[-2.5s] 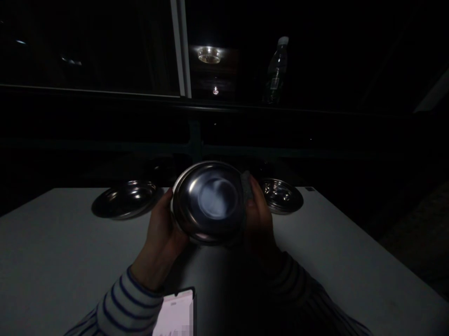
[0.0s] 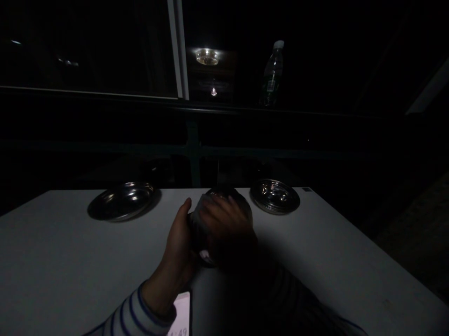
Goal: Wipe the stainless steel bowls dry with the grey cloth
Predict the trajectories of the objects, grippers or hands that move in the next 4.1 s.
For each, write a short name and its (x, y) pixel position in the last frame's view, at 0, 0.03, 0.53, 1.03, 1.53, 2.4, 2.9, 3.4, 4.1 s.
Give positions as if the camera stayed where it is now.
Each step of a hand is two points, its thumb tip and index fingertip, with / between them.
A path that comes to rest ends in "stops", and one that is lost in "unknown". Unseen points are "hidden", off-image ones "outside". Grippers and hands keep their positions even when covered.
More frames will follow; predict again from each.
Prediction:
stainless steel bowl: (221, 222) (221, 216) (219, 224) (203, 208) (216, 224) (221, 237) (224, 245) (215, 252) (215, 252)
grey cloth: (201, 215) (198, 215) (236, 191) (212, 206) (244, 187) (261, 201) (245, 218) (223, 232) (212, 222)
left hand: (196, 203)/(208, 213) (193, 202)/(206, 213) (201, 202)/(212, 208) (177, 198)/(184, 192) (194, 197)/(203, 204) unknown
right hand: (207, 235)/(197, 213) (202, 242)/(192, 218) (244, 199)/(233, 182) (213, 231)/(208, 206) (251, 193)/(243, 181) (266, 185)/(256, 178) (245, 201)/(232, 197) (229, 215)/(216, 214) (216, 236)/(212, 204)

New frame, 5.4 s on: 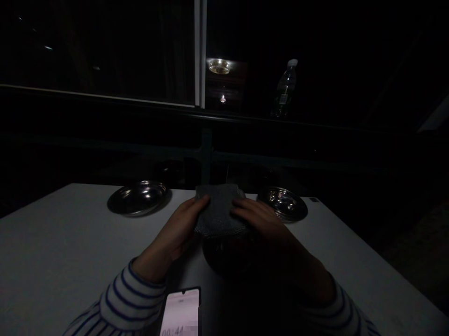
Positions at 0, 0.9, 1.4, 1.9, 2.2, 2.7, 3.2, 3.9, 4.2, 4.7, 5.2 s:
grey cloth: (220, 210) (245, 212) (274, 200) (241, 202) (233, 226) (229, 235) (231, 209) (232, 233) (228, 234) (220, 232) (230, 229)
left hand: (213, 198)/(219, 197) (211, 199)/(215, 196) (236, 243)/(241, 213) (231, 211)/(232, 210) (229, 208)/(233, 208) (192, 187)/(186, 182) (194, 196)/(192, 186) (214, 228)/(214, 214) (221, 211)/(218, 227) (216, 210)/(223, 203) (219, 205)/(223, 199)
right hand: (235, 238)/(231, 210) (286, 186)/(277, 188) (294, 187)/(283, 186) (259, 204)/(250, 186) (241, 219)/(234, 214) (273, 198)/(272, 184) (277, 197)/(274, 185) (277, 193)/(271, 189) (267, 209)/(260, 202) (252, 224)/(248, 197) (250, 220)/(240, 203)

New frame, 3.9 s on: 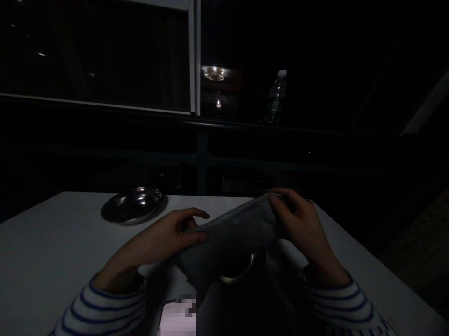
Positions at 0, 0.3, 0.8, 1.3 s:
grey cloth: (228, 238) (224, 239) (215, 237) (225, 234)
left hand: (210, 234)/(210, 220) (216, 217)/(214, 232) (212, 216)/(219, 208) (214, 210)/(219, 204)
right hand: (270, 197)/(265, 193) (261, 213)/(254, 206) (246, 228)/(242, 202) (245, 225)/(235, 208)

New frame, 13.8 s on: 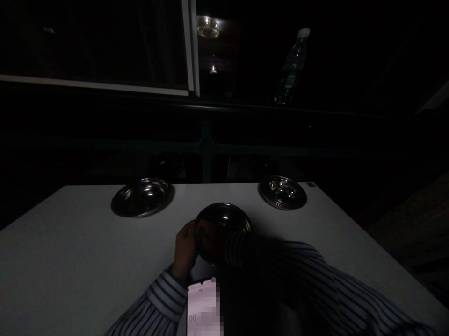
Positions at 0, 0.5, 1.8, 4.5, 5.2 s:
stainless steel bowl: (224, 230) (222, 231) (217, 230) stops
grey cloth: (201, 233) (193, 222) (226, 201) hidden (205, 213)
right hand: (191, 234)/(192, 227) (196, 222)/(195, 218) (227, 205)/(222, 206) unknown

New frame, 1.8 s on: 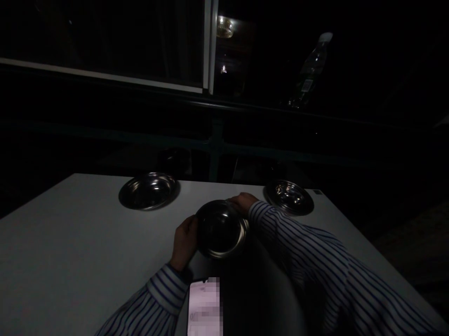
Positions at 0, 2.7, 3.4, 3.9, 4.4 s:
stainless steel bowl: (222, 230) (222, 229) (219, 229) (216, 221) (217, 220)
grey cloth: (232, 202) hidden (210, 211) hidden hidden
left hand: (200, 219)/(202, 216) (194, 223)/(201, 217) (196, 222)/(201, 220) (191, 223)/(195, 218) (195, 223)/(197, 218)

